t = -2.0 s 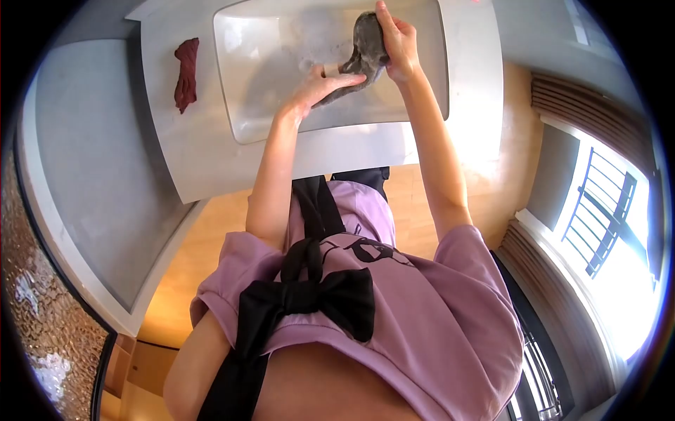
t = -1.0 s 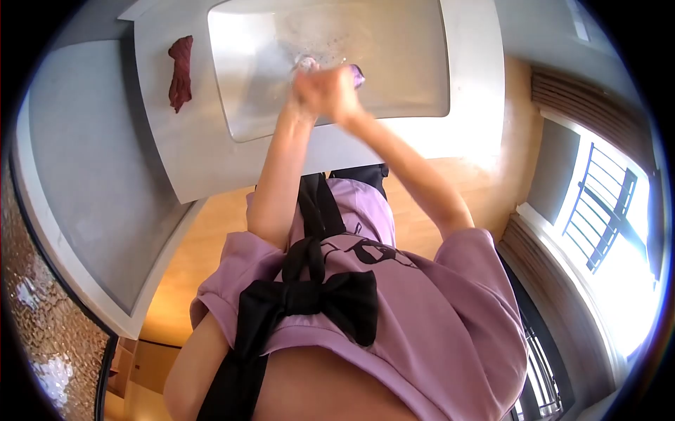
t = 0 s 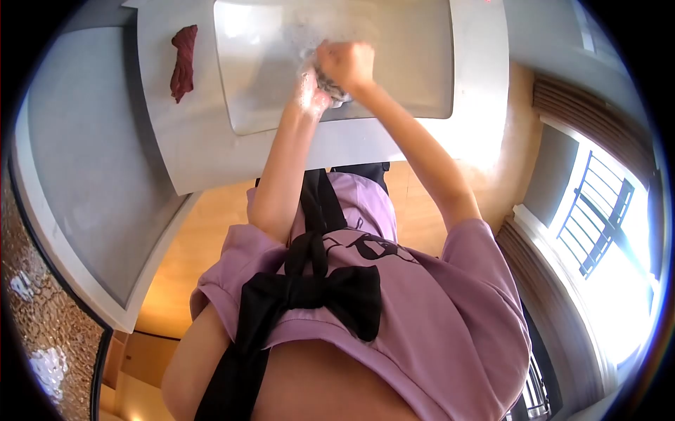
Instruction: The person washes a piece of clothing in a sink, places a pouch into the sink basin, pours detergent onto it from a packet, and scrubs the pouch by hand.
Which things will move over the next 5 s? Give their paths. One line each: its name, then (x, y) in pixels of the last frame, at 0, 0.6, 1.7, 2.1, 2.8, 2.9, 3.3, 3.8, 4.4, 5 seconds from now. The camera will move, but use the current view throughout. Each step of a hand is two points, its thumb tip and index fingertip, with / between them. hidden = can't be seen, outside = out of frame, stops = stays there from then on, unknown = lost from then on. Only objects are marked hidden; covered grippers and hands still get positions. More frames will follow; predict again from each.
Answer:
wet dark grey sock: (332, 88) (337, 79) (365, 51) (334, 55) (339, 71) (356, 63) (333, 73) (345, 69) (352, 70) (356, 51)
left hand: (316, 49)/(334, 56) (324, 55)/(336, 57) (327, 58)/(334, 61) (317, 37)/(334, 46) (326, 47)/(341, 52) (319, 51)/(332, 56) (326, 51)/(338, 51) (330, 58)/(354, 60) (349, 42)/(360, 47) (338, 64)/(339, 61)
right hand: (322, 48)/(330, 61) (339, 46)/(345, 54) (397, 24)/(392, 31) (318, 53)/(328, 65) (329, 37)/(334, 45) (302, 65)/(311, 67) (325, 51)/(332, 57) (319, 71)/(329, 74) (354, 35)/(357, 33) (359, 33)/(360, 43)

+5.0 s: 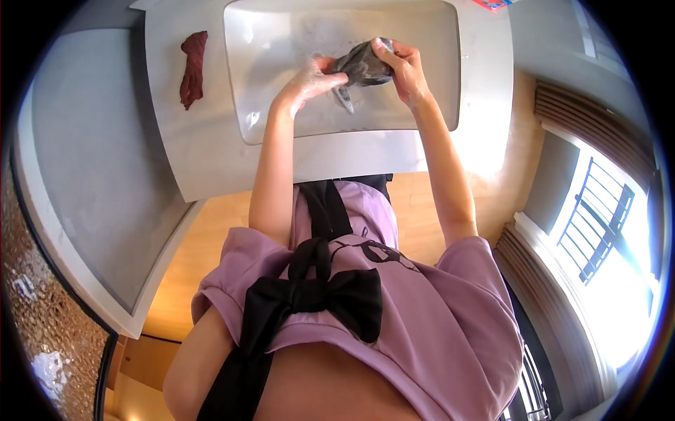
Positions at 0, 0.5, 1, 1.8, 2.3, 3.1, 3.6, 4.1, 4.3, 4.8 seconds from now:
wet dark grey sock: (363, 66) (337, 61) (346, 88) (356, 93) (363, 77) (375, 53) (344, 101) (320, 89) (342, 87) (351, 99)
left hand: (346, 78)/(346, 75) (313, 45)/(331, 44) (336, 57)/(355, 59) (339, 67)/(357, 68) (359, 54)/(365, 57) (350, 60)/(351, 69) (327, 60)/(341, 64) (317, 56)/(334, 61) (331, 61)/(347, 60) (343, 57)/(355, 56)
right hand: (367, 48)/(367, 58) (321, 58)/(333, 74) (333, 52)/(341, 56) (348, 63)/(355, 71) (372, 45)/(373, 43) (410, 26)/(396, 34) (323, 62)/(336, 70) (313, 83)/(318, 82) (337, 51)/(339, 54) (332, 68)/(339, 66)

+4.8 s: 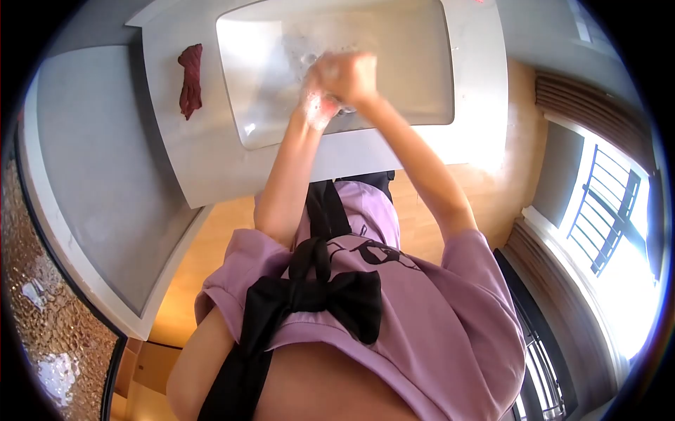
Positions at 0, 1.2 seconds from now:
wet dark grey sock: (340, 100) (366, 67)
left hand: (328, 60)/(340, 58) (351, 81)/(352, 66)
right hand: (318, 71)/(325, 68) (368, 63)/(368, 63)

